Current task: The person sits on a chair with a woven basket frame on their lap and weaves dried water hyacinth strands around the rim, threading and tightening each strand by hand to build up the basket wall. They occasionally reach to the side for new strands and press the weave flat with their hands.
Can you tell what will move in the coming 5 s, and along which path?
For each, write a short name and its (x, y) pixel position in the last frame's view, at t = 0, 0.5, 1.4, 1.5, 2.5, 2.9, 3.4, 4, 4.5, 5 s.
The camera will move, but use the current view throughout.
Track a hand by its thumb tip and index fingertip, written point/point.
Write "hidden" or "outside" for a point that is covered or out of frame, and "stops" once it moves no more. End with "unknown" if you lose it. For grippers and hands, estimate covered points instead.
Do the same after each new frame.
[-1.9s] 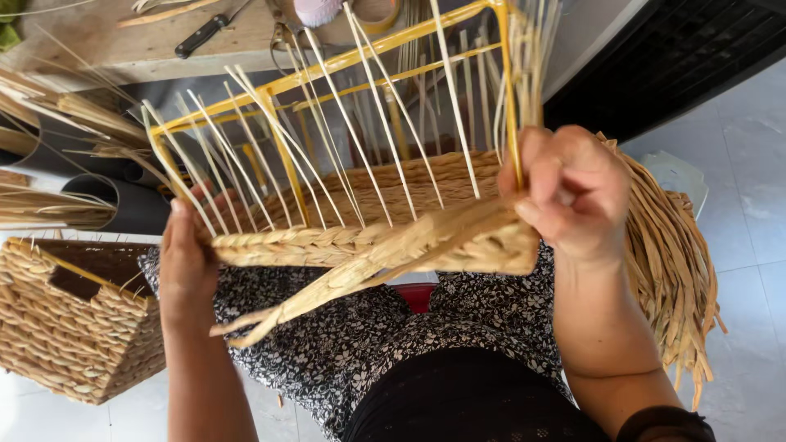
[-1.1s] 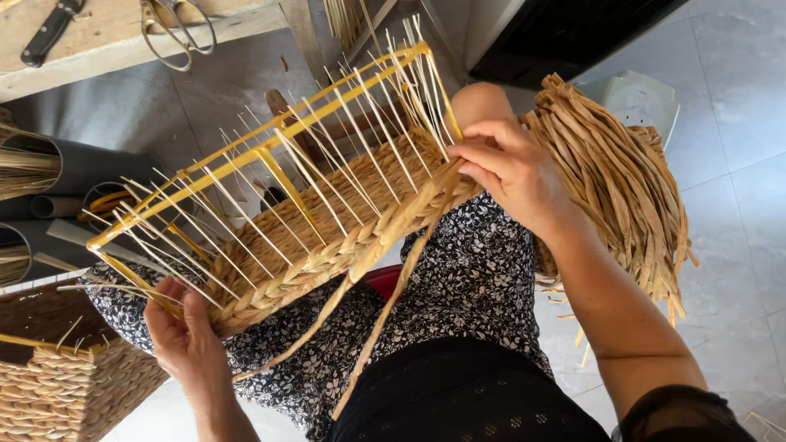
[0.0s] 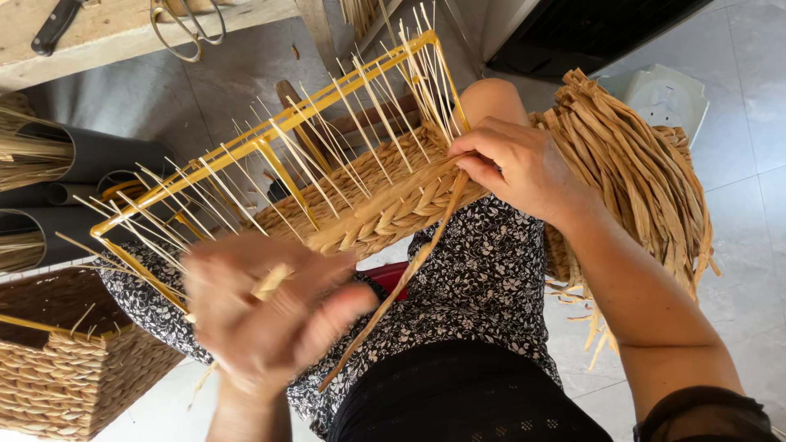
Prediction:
partly woven basket with yellow frame: (305, 196) (310, 194) (304, 200) (303, 199) (301, 199) (305, 199) (295, 201) (298, 205) (295, 204) (291, 205)
pale water hyacinth strand: (332, 233) (306, 178) (305, 277) (307, 279) (320, 279) (305, 292) (287, 309) (296, 315) (262, 339) (261, 327)
brown water hyacinth strand: (403, 282) (420, 289) (427, 279) (428, 279) (451, 188) (418, 204) (295, 195) (234, 192) (359, 233) (276, 283)
left hand: (384, 296)/(357, 261) (435, 156)/(445, 124) (428, 194)/(411, 176) (427, 195)/(409, 179) (452, 201)/(449, 168) (404, 223)/(411, 209) (412, 195)/(416, 166) (399, 209)/(378, 168) (362, 236)/(353, 222) (381, 229)/(381, 211)
right hand: (458, 162)/(457, 149) (473, 149)/(474, 138) (460, 165)/(449, 150) (454, 171)/(459, 157) (482, 138)/(472, 130) (451, 194)/(430, 166) (436, 172)/(433, 163) (432, 178)/(417, 168) (428, 174)/(431, 168) (431, 191)/(421, 176)

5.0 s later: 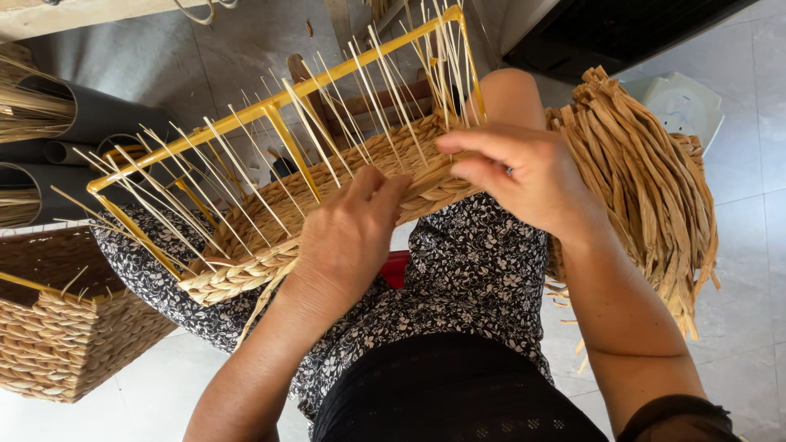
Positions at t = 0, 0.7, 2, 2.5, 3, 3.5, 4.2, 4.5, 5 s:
pale water hyacinth strand: (270, 289) (290, 182) (350, 228) (275, 271) (303, 260) (226, 312) (267, 292) (249, 306) (282, 288)
brown water hyacinth strand: (289, 246) (284, 197) (374, 218) (394, 205) (318, 251) (256, 162) (263, 151) (264, 234) (285, 242)
left hand: (400, 200)/(402, 181) (411, 162)/(408, 133) (347, 223)/(342, 223) (378, 225)/(384, 196) (256, 297)/(263, 295) (343, 189)/(364, 183) (380, 205)/(354, 162) (328, 212)/(318, 213) (203, 275)/(191, 250)
right hand: (456, 162)/(447, 145) (440, 161)/(442, 152) (428, 163)/(433, 157) (448, 136)/(442, 134) (408, 204)/(394, 185) (409, 177)/(411, 173) (405, 173)/(395, 170) (396, 187)/(396, 177) (442, 150)/(436, 138)

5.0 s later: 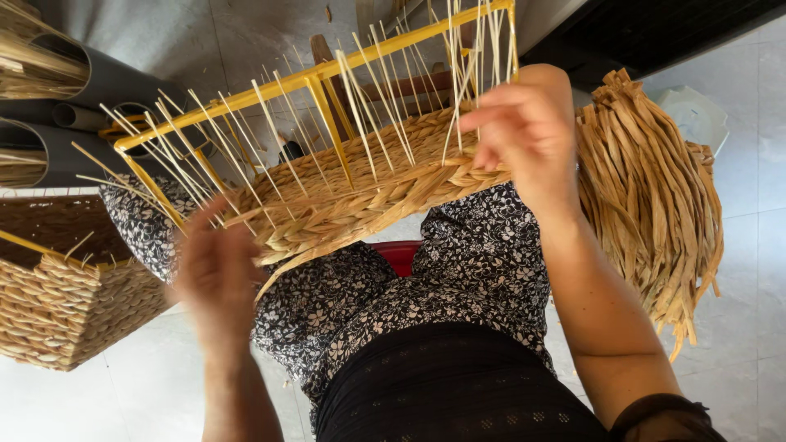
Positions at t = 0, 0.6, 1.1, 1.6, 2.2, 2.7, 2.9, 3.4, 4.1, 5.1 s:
partly woven basket with yellow frame: (344, 141) (355, 165) (354, 157) (358, 149) (346, 153) (348, 153) (347, 154) (348, 160) stops
pale water hyacinth strand: (313, 252) (333, 271) (331, 264) (322, 256) (246, 268) (290, 176) (295, 163) (282, 224) (252, 272) (281, 276)
brown water hyacinth strand: (319, 206) (332, 231) (336, 222) (333, 215) (393, 206) (308, 197) (301, 193) (294, 267) (379, 222) (336, 158)
left hand: (238, 231)/(228, 205) (180, 251)/(182, 230) (189, 242)/(197, 223) (218, 228)/(192, 218) (384, 218)/(368, 214) (432, 199)/(422, 178) (422, 167)/(424, 160) (427, 219)/(410, 166) (373, 228)/(359, 213) (407, 221)/(387, 207)
right hand: (488, 122)/(483, 109) (538, 188)/(530, 166) (535, 177)/(543, 154) (466, 161)/(468, 146) (423, 207)/(420, 183) (439, 180)/(446, 174) (447, 177)/(451, 171) (428, 181)/(416, 173) (424, 185)/(434, 180) (414, 191)/(413, 184)

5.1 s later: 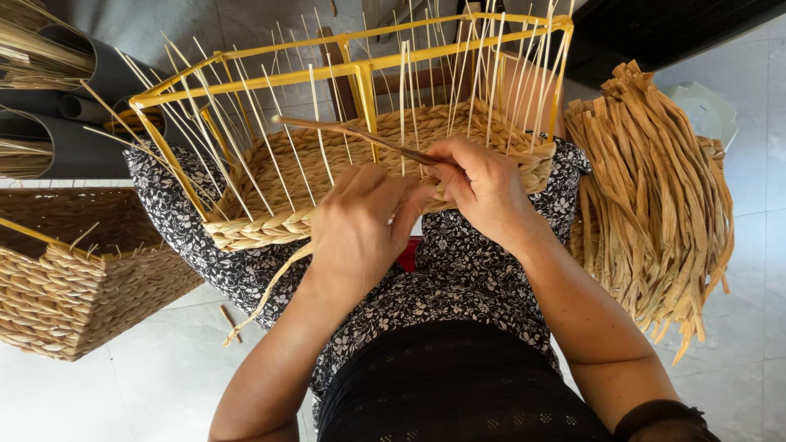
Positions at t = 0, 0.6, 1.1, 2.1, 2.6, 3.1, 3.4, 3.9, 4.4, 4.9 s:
pale water hyacinth strand: (295, 258) (291, 279) (353, 243) (307, 265) stops
brown water hyacinth strand: (356, 133) (354, 184) (371, 195) (374, 191) hidden hidden hidden hidden hidden hidden
long tan water hyacinth strand: hidden hidden hidden (665, 226) (538, 219) (189, 295) (208, 313) (258, 244) (252, 241) (250, 254)
left hand: (431, 193)/(410, 179) (401, 190)/(386, 157) (344, 205)/(339, 211) (478, 249)/(486, 237) (484, 188)/(508, 186) outside (138, 258)/(94, 240) (409, 179)/(402, 175) (418, 181)/(411, 173) (391, 201)/(401, 167)
right hand: (434, 168)/(433, 160) (426, 168)/(420, 164) (416, 165)/(428, 161) (630, 204)/(650, 199) (551, 248)/(553, 230) (564, 219)/(553, 210) (474, 177)/(470, 158) (450, 179)/(459, 177) (439, 208)/(447, 200) (421, 142)/(429, 139)

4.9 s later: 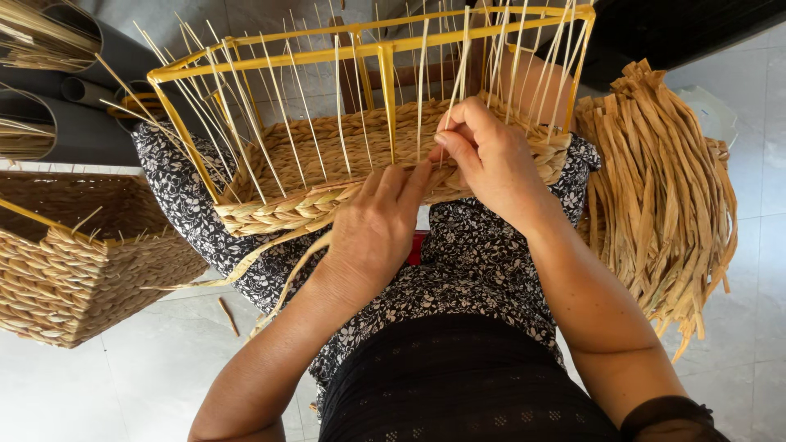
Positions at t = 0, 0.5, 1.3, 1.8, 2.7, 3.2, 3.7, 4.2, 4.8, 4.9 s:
pale water hyacinth strand: (301, 260) (301, 260) (301, 260) (301, 260) (272, 166) (278, 134) (250, 150) (306, 236) stops
long tan water hyacinth strand: (276, 239) (210, 246) (301, 143) (222, 176) (226, 212) (223, 219) (223, 219) (375, 105) (210, 215) (183, 215)
left hand: (411, 191)/(422, 158) (359, 172)/(348, 151) (390, 133)/(406, 104) (358, 181)/(347, 180) (415, 198)/(394, 184) (391, 118)/(377, 67) (372, 133)/(376, 109) (328, 166)/(335, 166) (157, 226)/(145, 235) (111, 249)/(101, 243)
right hand: (442, 133)/(450, 131) (414, 173)/(421, 162) (427, 149)/(425, 143) (420, 153)/(427, 149) (403, 160)/(415, 150) (410, 137)/(421, 132) (402, 155)/(405, 157) (488, 138)/(480, 133) (556, 144)/(551, 130) (535, 142)/(534, 124)

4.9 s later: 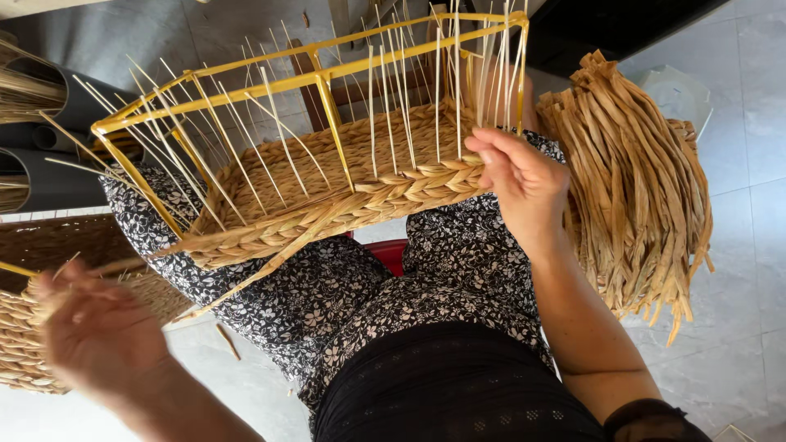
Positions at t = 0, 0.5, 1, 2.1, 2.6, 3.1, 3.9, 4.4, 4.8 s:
pale water hyacinth strand: (273, 264) (273, 264) (273, 264) (273, 264) (273, 264) (273, 264) (273, 264) (273, 264) (259, 277)
long tan water hyacinth strand: (154, 255) (126, 271) (222, 257) (222, 257) (222, 257) (222, 257) (222, 257) (222, 257) (216, 254)
left hand: (75, 301)/(62, 298) (17, 368)/(21, 364) (201, 305)/(187, 310) (434, 209)/(451, 183) (431, 214)/(448, 185) (433, 215)/(449, 187) (435, 223)/(443, 200) (430, 231)/(439, 203) (340, 218)/(325, 212)
right hand: (484, 151)/(480, 134) (465, 132)/(465, 132) (429, 147)/(437, 117) (474, 146)/(482, 142) (466, 147)/(466, 147) (468, 142)/(473, 145) (409, 167)/(417, 160) (400, 165)/(417, 164) (378, 184)/(379, 178)

